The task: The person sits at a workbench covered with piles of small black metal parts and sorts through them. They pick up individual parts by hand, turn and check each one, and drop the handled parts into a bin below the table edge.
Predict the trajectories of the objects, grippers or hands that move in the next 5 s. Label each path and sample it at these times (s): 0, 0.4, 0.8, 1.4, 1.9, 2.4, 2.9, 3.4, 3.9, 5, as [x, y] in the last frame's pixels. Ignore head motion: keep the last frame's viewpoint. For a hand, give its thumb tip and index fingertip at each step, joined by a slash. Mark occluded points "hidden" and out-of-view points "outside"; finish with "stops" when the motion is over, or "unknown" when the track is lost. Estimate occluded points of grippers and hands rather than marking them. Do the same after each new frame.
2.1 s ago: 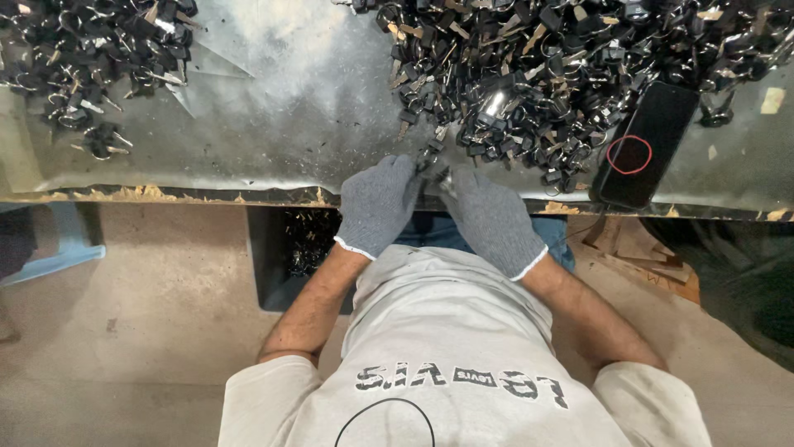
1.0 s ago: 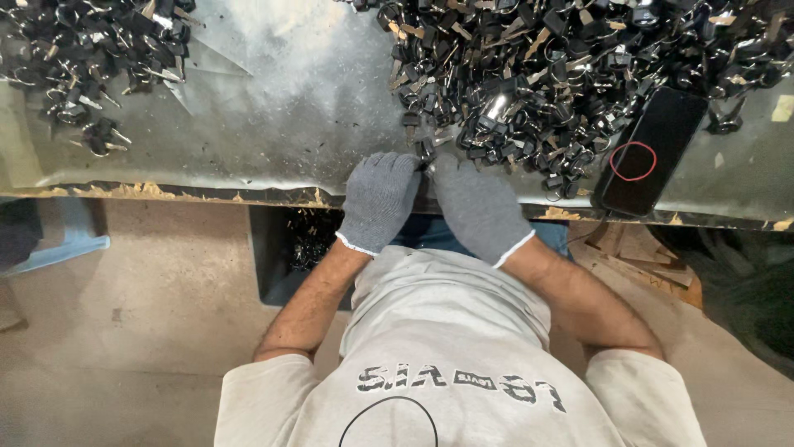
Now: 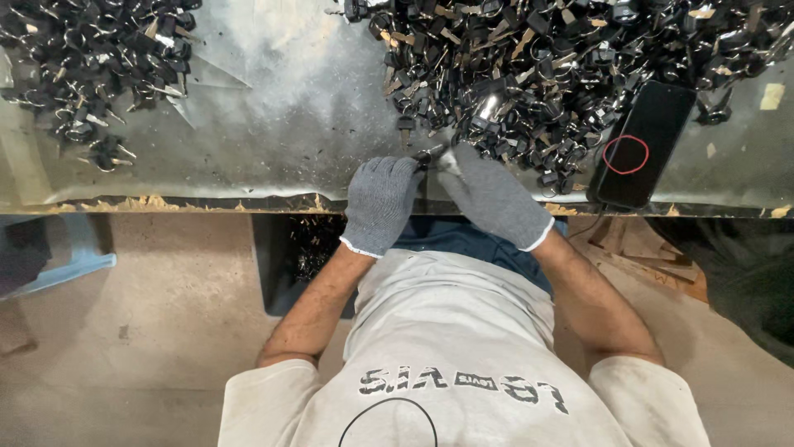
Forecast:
black-headed keys on a ring: [406, 123] [406, 123] [406, 123] [406, 123] [406, 123] [406, 123] [406, 123] [421, 146] [424, 151] [423, 157]
left hand: [417, 177]/[413, 164] [414, 178]/[411, 169] [409, 191]/[412, 156] [420, 181]/[412, 178] [425, 192]/[421, 185] [424, 192]/[421, 183] [428, 187]/[420, 183] [427, 159]/[417, 134] [415, 180]/[415, 167] [423, 172]/[413, 151]
right hand: [440, 177]/[452, 164] [432, 190]/[440, 159] [444, 191]/[445, 173] [446, 193]/[459, 181] [438, 206]/[450, 192] [447, 197]/[461, 174] [451, 188]/[462, 179] [448, 192]/[451, 168] [442, 178]/[445, 171] [453, 194]/[470, 174]

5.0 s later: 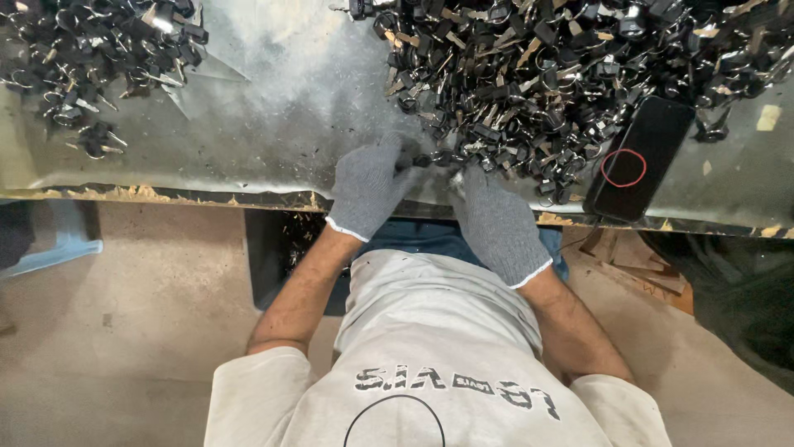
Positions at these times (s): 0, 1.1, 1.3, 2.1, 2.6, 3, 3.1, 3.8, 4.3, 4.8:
black-headed keys on a ring: [422, 159] [428, 157] [431, 163] [429, 153] [429, 153] [431, 166] [429, 165] [365, 133] [195, 92] [195, 92]
black-headed keys on a ring: hidden hidden hidden hidden hidden hidden hidden hidden [407, 107] [441, 174]
left hand: [421, 173]/[412, 152] [412, 179]/[415, 164] [414, 179]/[417, 163] [407, 177]/[417, 153] [409, 173]/[406, 139] [413, 187]/[405, 186] [411, 193]/[405, 192] [368, 150]/[362, 146] [399, 138]/[417, 119] [441, 170]/[447, 140]
right hand: [450, 197]/[468, 178] [431, 182]/[441, 158] [447, 171]/[455, 161] [423, 178]/[436, 169] [437, 177]/[452, 141] [444, 199]/[455, 187] [444, 203]/[449, 185] [432, 191]/[446, 154] [434, 199]/[451, 180] [435, 223]/[447, 208]

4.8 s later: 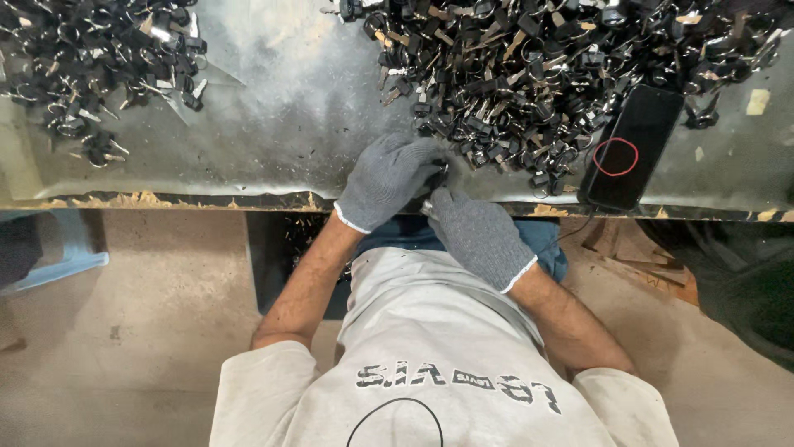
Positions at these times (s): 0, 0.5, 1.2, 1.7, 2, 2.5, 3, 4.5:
black-headed keys on a ring: [437, 171] [416, 159] [420, 162] [424, 167] [404, 160] [414, 158] [418, 162] [419, 149]
left hand: [437, 168]/[441, 138] [406, 179]/[405, 153] [409, 187]/[412, 172] [410, 190]/[411, 174] [401, 182]/[365, 136] [413, 175]/[400, 127] [404, 183]/[404, 173] [406, 180]/[406, 168]
right hand: [434, 222]/[445, 206] [432, 197]/[446, 179] [445, 186]/[453, 176] [436, 183]/[445, 177] [442, 205]/[455, 179] [438, 206]/[449, 155] [434, 190]/[445, 184] [427, 184]/[434, 164]

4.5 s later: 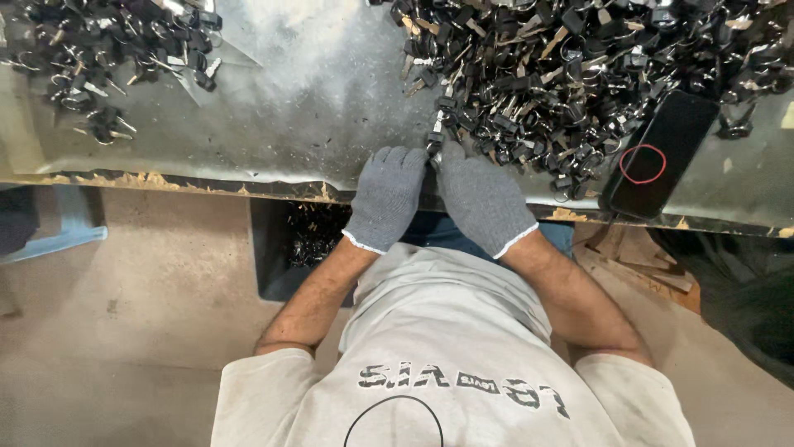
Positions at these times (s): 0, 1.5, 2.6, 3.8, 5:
left hand: [419, 172]/[419, 159] [412, 186]/[427, 158] [408, 165]/[398, 166] [417, 170]/[418, 156] [418, 179]/[410, 175]
right hand: [439, 177]/[448, 157] [440, 184]/[439, 163] [440, 184]/[452, 166] [444, 172]/[450, 162] [447, 194]/[459, 175]

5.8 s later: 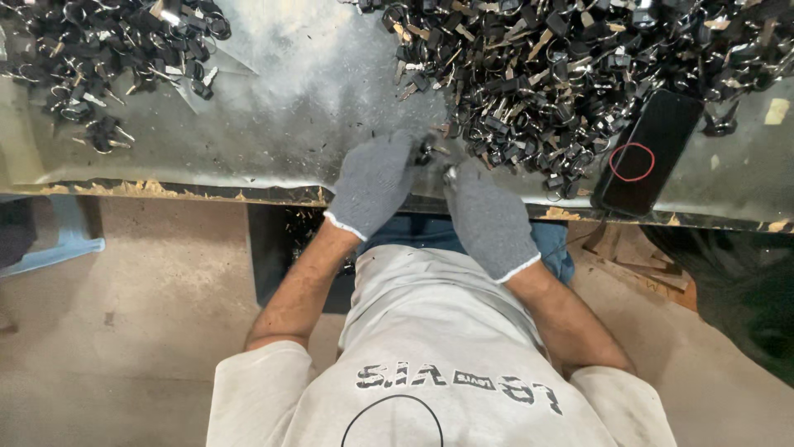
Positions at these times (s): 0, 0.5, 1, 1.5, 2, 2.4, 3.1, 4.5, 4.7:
black-headed keys on a ring: [427, 151] [424, 149] [426, 148] [425, 155] [431, 155] [427, 155] [430, 162] [224, 48] [224, 48]
left hand: [418, 170]/[410, 152] [409, 179]/[412, 160] [411, 162]/[412, 145] [408, 174]/[412, 160] [407, 177]/[417, 154] [413, 174]/[408, 165] [418, 181]/[408, 183] [429, 150]/[427, 117] [413, 147]/[393, 101]
right hand: [446, 186]/[464, 176] [440, 176]/[452, 176] [449, 172]/[446, 149] [441, 171]/[450, 167] [433, 184]/[443, 182] [440, 182]/[453, 172] [446, 174]/[457, 167] [446, 186]/[460, 173] [446, 188]/[461, 176]

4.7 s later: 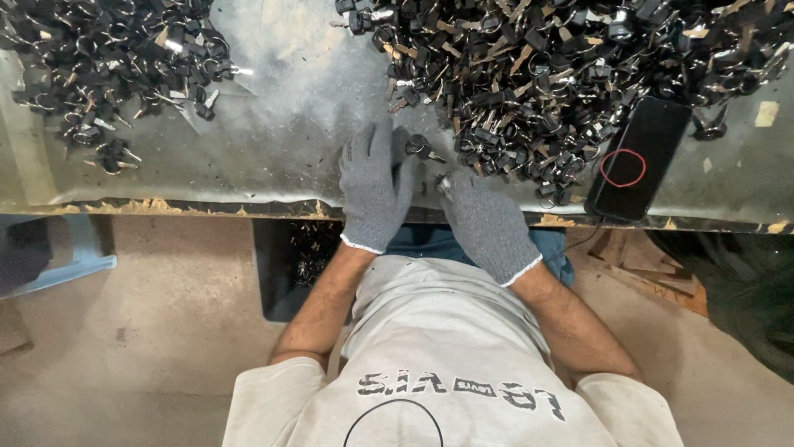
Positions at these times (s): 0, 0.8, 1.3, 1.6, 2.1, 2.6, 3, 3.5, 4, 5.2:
black-headed keys on a ring: [419, 148] [421, 171] [426, 175] [427, 178] [429, 175] [427, 174] [426, 169] [432, 159] [421, 173] [431, 168]
left hand: [410, 159]/[388, 116] [412, 183]/[403, 153] [410, 194]/[413, 178] [408, 199]/[412, 180] [410, 196]/[415, 183] [416, 192]/[408, 188] [421, 203]/[413, 197] [423, 175]/[418, 156] [427, 199]/[405, 179] [415, 193]/[419, 181]
right hand: [444, 198]/[459, 186] [439, 195]/[457, 180] [439, 197]/[460, 183] [434, 210]/[451, 195] [443, 204]/[457, 190] [446, 203]/[460, 196] [430, 211]/[442, 194] [446, 194]/[465, 182] [452, 207]/[467, 172] [447, 184]/[459, 186]

